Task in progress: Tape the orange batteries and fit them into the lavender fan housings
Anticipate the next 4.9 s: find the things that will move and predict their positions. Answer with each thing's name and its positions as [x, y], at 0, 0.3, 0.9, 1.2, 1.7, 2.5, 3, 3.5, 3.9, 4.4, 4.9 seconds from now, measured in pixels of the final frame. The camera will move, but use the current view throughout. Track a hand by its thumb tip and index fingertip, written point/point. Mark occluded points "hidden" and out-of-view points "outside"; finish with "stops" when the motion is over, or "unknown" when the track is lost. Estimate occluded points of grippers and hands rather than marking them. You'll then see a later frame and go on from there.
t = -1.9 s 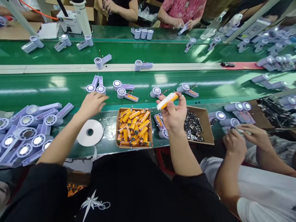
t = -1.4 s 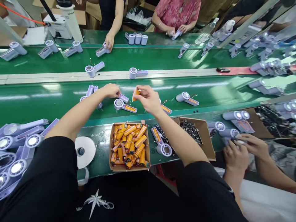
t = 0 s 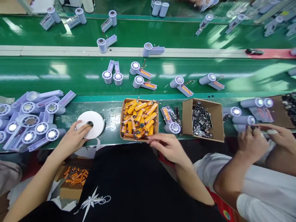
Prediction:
white tape roll: [90, 125] [103, 127] [103, 118] [105, 120] [109, 132] [92, 121] [92, 121] [92, 121] [90, 116] [94, 116] [99, 115]
lavender fan housing: [109, 72] [109, 72] [109, 72] [109, 72] [109, 72] [111, 70] [110, 72] [114, 73] [123, 78] stops
orange battery: hidden hidden [128, 108] [129, 116] [175, 82] [140, 68] [116, 72] [121, 75] [129, 81] stops
left hand: [89, 138]/[95, 130] [100, 139]/[106, 134] [100, 131]/[108, 120] [98, 133]/[112, 122] [102, 141]/[109, 131] [110, 83]/[111, 81] [119, 77]/[117, 74] [114, 86]/[113, 78] [94, 131]/[95, 122] unknown
right hand: [146, 143]/[142, 140] [108, 151]/[113, 153] [131, 110]/[128, 110] [127, 110]/[126, 105] [162, 89]/[167, 75] [136, 78]/[140, 67] [121, 80]/[118, 77] unknown

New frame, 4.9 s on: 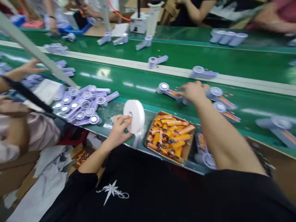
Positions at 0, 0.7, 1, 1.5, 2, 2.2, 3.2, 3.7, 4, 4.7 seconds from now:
white tape roll: [134, 116] [135, 115] [128, 112] [135, 118] [137, 122] [140, 125] [137, 126] [131, 120] stops
lavender fan housing: [173, 86] [173, 86] [173, 86] [173, 86] [173, 86] [173, 86] [173, 86] [173, 86] [223, 104] [158, 93]
orange battery: hidden hidden hidden [172, 122] [191, 123] [182, 129] [201, 126] [279, 199] [276, 193] [175, 91]
left hand: [129, 130]/[132, 120] [137, 130]/[136, 118] [133, 127]/[131, 115] [129, 127]/[136, 122] [128, 130]/[140, 125] [130, 131]/[143, 129] [131, 134]/[144, 131] [222, 110]/[212, 96] [195, 102]/[196, 101] [157, 94]/[157, 93]

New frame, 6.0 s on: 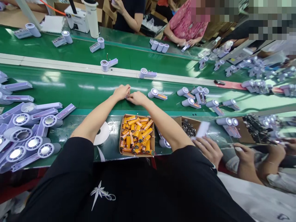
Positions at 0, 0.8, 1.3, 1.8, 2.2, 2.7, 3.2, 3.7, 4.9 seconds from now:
white tape roll: [101, 133] [101, 139] [98, 132] [96, 130] [98, 130] [99, 130] [100, 130] stops
lavender fan housing: [127, 96] [168, 103] stops
orange battery: [128, 97] [172, 107] stops
left hand: [130, 89]/[130, 89] [104, 155]/[103, 146] [104, 145]/[100, 137] [103, 142]/[98, 134] [104, 141]/[100, 133] [106, 141]/[102, 131] stops
right hand: [129, 100]/[128, 100] [126, 162]/[122, 160] [134, 136]/[132, 130] [133, 149]/[132, 142] [157, 128]/[155, 129] [157, 127]/[154, 124] [161, 128]/[158, 128] [162, 132]/[163, 123] [132, 118]/[131, 115]

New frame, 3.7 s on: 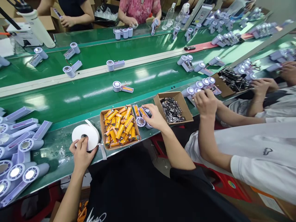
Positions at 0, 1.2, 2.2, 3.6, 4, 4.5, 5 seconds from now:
white tape roll: [86, 137] [87, 138] [88, 142] [88, 148] stops
orange battery: hidden [110, 115] [92, 134] [136, 109] [88, 97] [89, 102] [95, 104]
lavender fan housing: hidden outside outside [61, 105] [79, 106] [80, 106] [73, 109]
left hand: [95, 144]/[89, 138] [96, 146]/[90, 138] [88, 156]/[93, 145] [66, 110]/[69, 109] [83, 109]/[85, 109] [87, 101]/[89, 101] [88, 111]/[89, 109]
right hand: [142, 116]/[141, 108] [111, 114]/[109, 112] [95, 132]/[91, 131] [135, 113]/[145, 104] [89, 99]/[90, 93] [93, 105]/[91, 102] [102, 109]/[98, 106]

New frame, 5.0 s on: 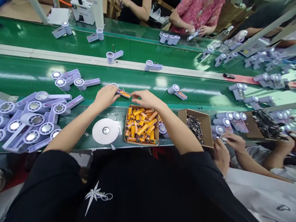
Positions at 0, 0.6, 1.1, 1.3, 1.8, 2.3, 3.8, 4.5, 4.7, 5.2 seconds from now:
white tape roll: [105, 131] [102, 131] [115, 127] [120, 125] [103, 126] [101, 123] [102, 128] [108, 118] [111, 121] [114, 119]
lavender fan housing: [119, 91] [133, 92] stops
orange battery: hidden [145, 129] [138, 131] [146, 125] [190, 117] [157, 103] [132, 96] stops
lavender fan housing: [86, 83] [86, 83] [86, 83] [86, 83] [86, 83] [104, 88] [125, 93] stops
orange battery: hidden hidden hidden hidden hidden hidden hidden [145, 125] [153, 121] [145, 127]
left hand: [118, 97]/[118, 96] [102, 144]/[104, 135] [109, 140]/[116, 128] [115, 140]/[120, 126] [100, 127]/[101, 119] [103, 92]/[103, 91] [101, 140]/[102, 131] [108, 131]/[109, 121] [108, 132]/[114, 123] [110, 133]/[119, 121]
right hand: [131, 101]/[127, 97] [141, 127]/[139, 116] [130, 136]/[132, 123] [137, 127]/[140, 117] [186, 113]/[191, 101] [150, 107]/[155, 98] [129, 146]/[128, 138] [145, 130]/[137, 129] [147, 120]/[141, 115] [131, 130]/[132, 116]

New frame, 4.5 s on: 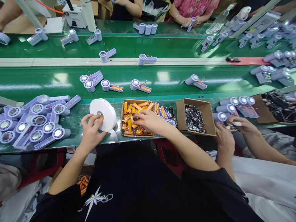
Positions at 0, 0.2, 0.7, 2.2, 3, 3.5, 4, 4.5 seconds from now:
white tape roll: [103, 115] [107, 117] [109, 115] [97, 125] [97, 123] [104, 117] [107, 117] [108, 116]
orange battery: [137, 117] [141, 111] [131, 116] [103, 90] [114, 90] stops
lavender fan housing: [93, 83] [93, 83] [93, 83] [97, 91] [108, 89] stops
left hand: [105, 127]/[105, 117] [105, 128]/[109, 119] [106, 128]/[114, 116] [101, 90]/[102, 91] [98, 135]/[98, 127] [107, 128]/[106, 121] [105, 129]/[109, 120] [107, 128]/[110, 119]
right hand: [141, 123]/[133, 123] [139, 112]/[135, 109] [123, 122]/[125, 110] [105, 95]/[104, 92] [123, 141]/[121, 134] [141, 117]/[135, 113] [137, 112]/[136, 109] [142, 108]/[140, 104]

